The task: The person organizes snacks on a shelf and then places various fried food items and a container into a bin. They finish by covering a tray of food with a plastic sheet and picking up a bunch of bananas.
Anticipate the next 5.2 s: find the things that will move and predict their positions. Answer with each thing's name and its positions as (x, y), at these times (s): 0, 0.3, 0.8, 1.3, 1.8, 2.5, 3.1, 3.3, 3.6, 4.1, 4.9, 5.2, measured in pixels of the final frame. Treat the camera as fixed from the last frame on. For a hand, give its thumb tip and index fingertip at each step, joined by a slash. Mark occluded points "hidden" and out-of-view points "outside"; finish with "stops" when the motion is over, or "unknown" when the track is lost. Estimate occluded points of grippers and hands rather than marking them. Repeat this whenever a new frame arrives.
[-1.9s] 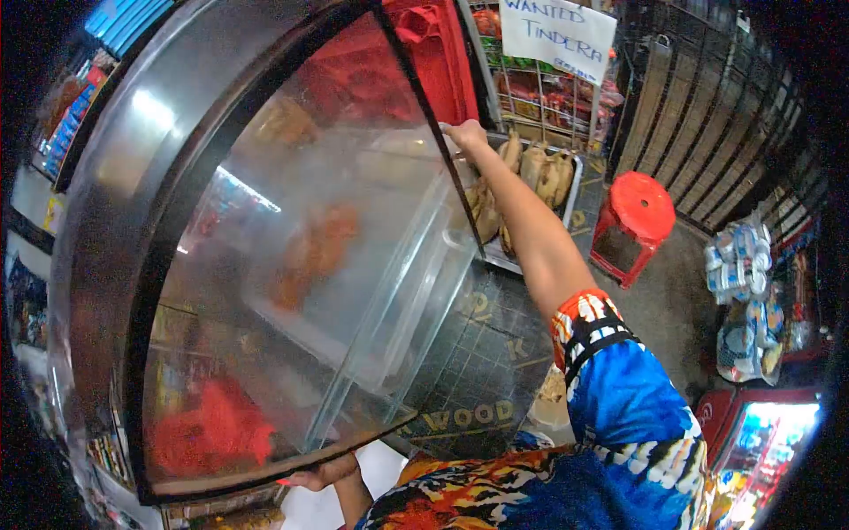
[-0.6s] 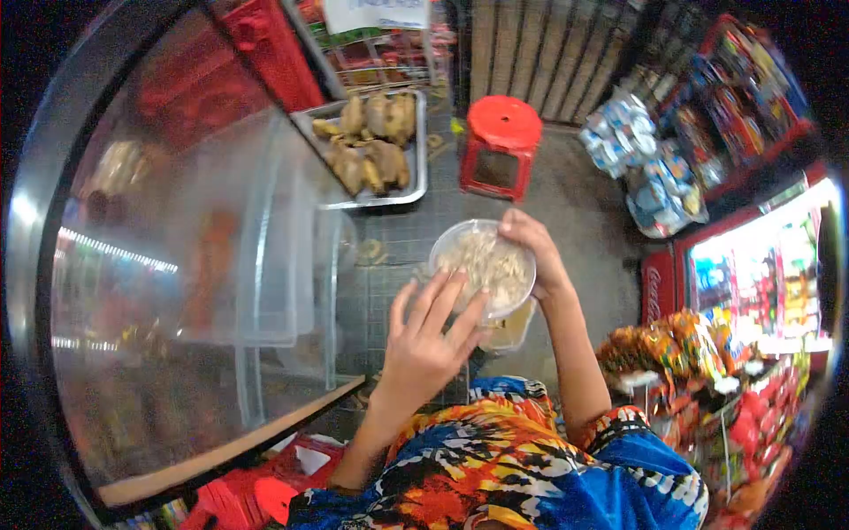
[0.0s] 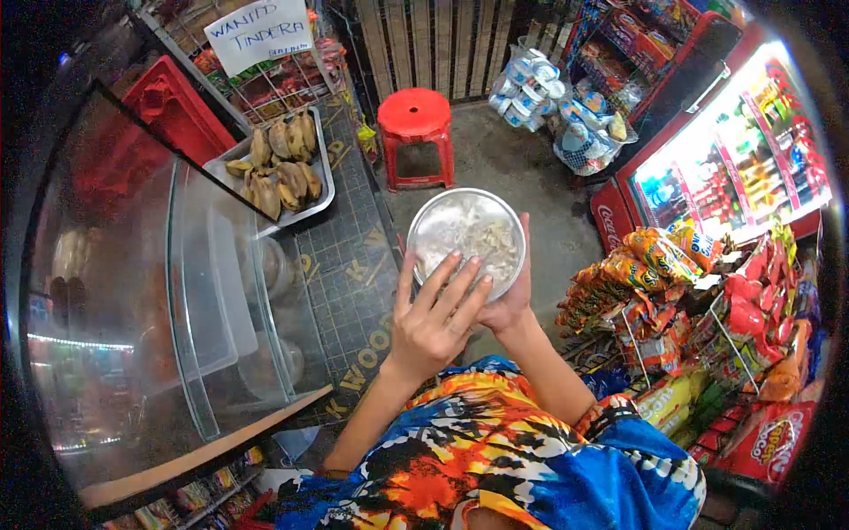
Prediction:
round clear plastic tub: (466, 246) (468, 237) (455, 245) (460, 244) (472, 237) (460, 265) (480, 271) (480, 269) (477, 266) (467, 258) (458, 239) (448, 239)
round clear plastic lid: (466, 244) (469, 235) (455, 240) (459, 238) (471, 231) (438, 209) (381, 256) (381, 259) (378, 256) (382, 249) (442, 230) (445, 235)
left hand: (475, 307)/(486, 281) (482, 292)/(483, 263) (478, 274)/(468, 253) (474, 270)/(469, 249) (479, 275)/(483, 242) (417, 228)/(422, 214) (362, 245)/(364, 244) (360, 248)/(363, 248) (357, 248)/(360, 246) (360, 241)/(364, 241) (454, 274)/(465, 244) (453, 279)/(461, 250)
right hand: (525, 220)/(461, 213) (523, 223)/(475, 206) (509, 233)/(464, 222) (513, 232)/(467, 219) (521, 235)/(478, 217) (502, 247)/(460, 233) (480, 260)/(486, 252) (473, 258)/(490, 248) (468, 263)/(487, 244) (466, 247)/(478, 240) (494, 251)/(461, 230) (494, 252)/(461, 229)

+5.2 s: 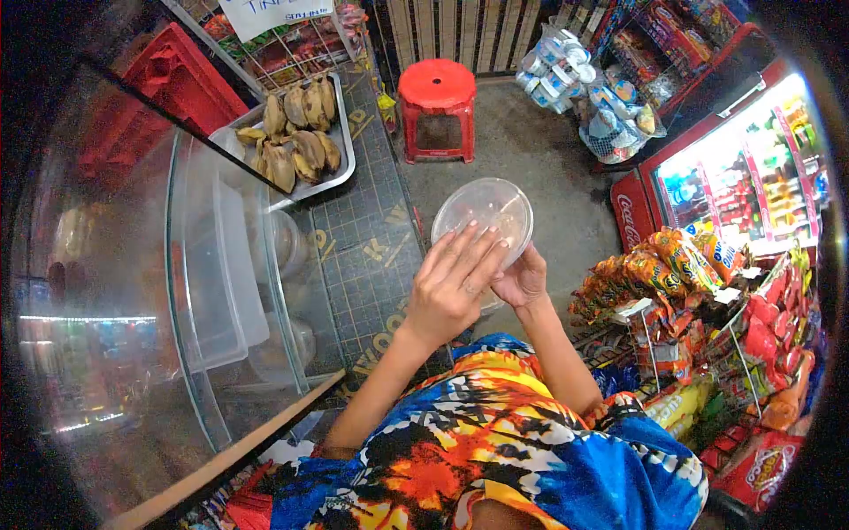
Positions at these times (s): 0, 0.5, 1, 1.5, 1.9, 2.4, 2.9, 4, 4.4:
round clear plastic tub: (484, 228) (486, 242) (441, 255) (443, 251) (467, 278) (389, 161) (216, 108) (315, 69) (391, 267)
round clear plastic lid: (482, 224) (486, 237) (441, 252) (443, 249) (466, 274) (387, 158) (214, 105) (314, 68) (391, 267)
round clear lidded tub with food scraps: (225, 144) (225, 144) (225, 144) (225, 144) (225, 144) (225, 144) (225, 144) (311, 86) (366, 267)
left hand: (488, 274)/(501, 244) (488, 295)/(508, 260) (425, 305)/(462, 277) (401, 268)/(416, 223) (409, 298)/(435, 250) (394, 283)/(359, 244) (388, 283)/(372, 263) (386, 287)/(371, 268) (364, 317)/(353, 291)
right hand: (531, 246)/(495, 217) (539, 258)/(498, 223) (477, 226)/(451, 221) (474, 217)/(444, 200) (505, 236)/(466, 215) (412, 151)/(411, 137) (222, 98)/(234, 100) (332, 79)/(346, 63) (422, 260)/(386, 202)

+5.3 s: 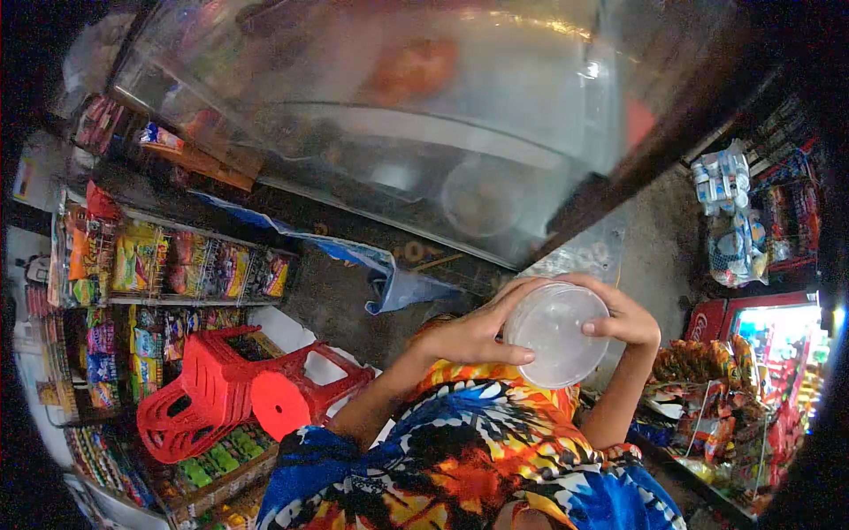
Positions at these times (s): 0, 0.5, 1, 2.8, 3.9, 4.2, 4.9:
round clear plastic tub: (557, 334) (440, 341) (315, 362) (238, 251) (245, 247) (270, 264) (263, 198)
round clear plastic lid: (557, 334) (467, 337) (337, 356) (244, 250) (277, 247) (300, 265) (293, 193)
round clear lidded tub with food scraps: hidden hidden hidden (237, 277) (234, 237) (242, 247) (257, 209)
left hand: (528, 365)/(545, 282) (401, 367)/(428, 292) (292, 386)/(295, 342) (214, 255)/(231, 253) (208, 230)/(215, 216) (198, 274)/(197, 240) (252, 210)/(267, 210)
right hand: (585, 332)/(561, 283) (454, 349)/(457, 288) (332, 298)/(339, 287) (364, 312)/(368, 308) (252, 239)/(258, 225) (257, 260)/(257, 239) (237, 214)/(245, 216)

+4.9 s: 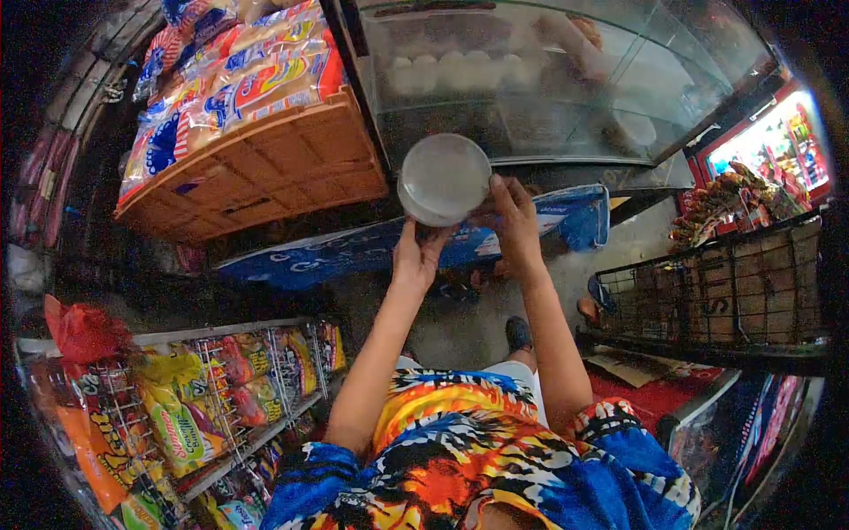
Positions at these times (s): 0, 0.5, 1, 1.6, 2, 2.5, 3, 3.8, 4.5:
blue printed plastic sheet: (418, 246) (418, 246) (418, 246) (438, 258) (402, 251) (399, 254) (399, 274) (348, 208) (336, 206)
left hand: (408, 214)/(423, 208) (399, 262)/(409, 261) (420, 311)/(424, 309) (405, 290)/(398, 271) (369, 308)/(359, 288) (328, 315)/(318, 299) (331, 371)/(333, 368) (301, 262)/(274, 241) (304, 234)/(287, 220)
right hand: (499, 179)/(487, 189) (489, 274)/(481, 280) (472, 263)/(466, 261) (482, 273)/(480, 263) (470, 268)/(464, 251) (495, 261)/(483, 244) (524, 280)/(508, 262) (436, 339)/(417, 296) (335, 282)/(337, 279)

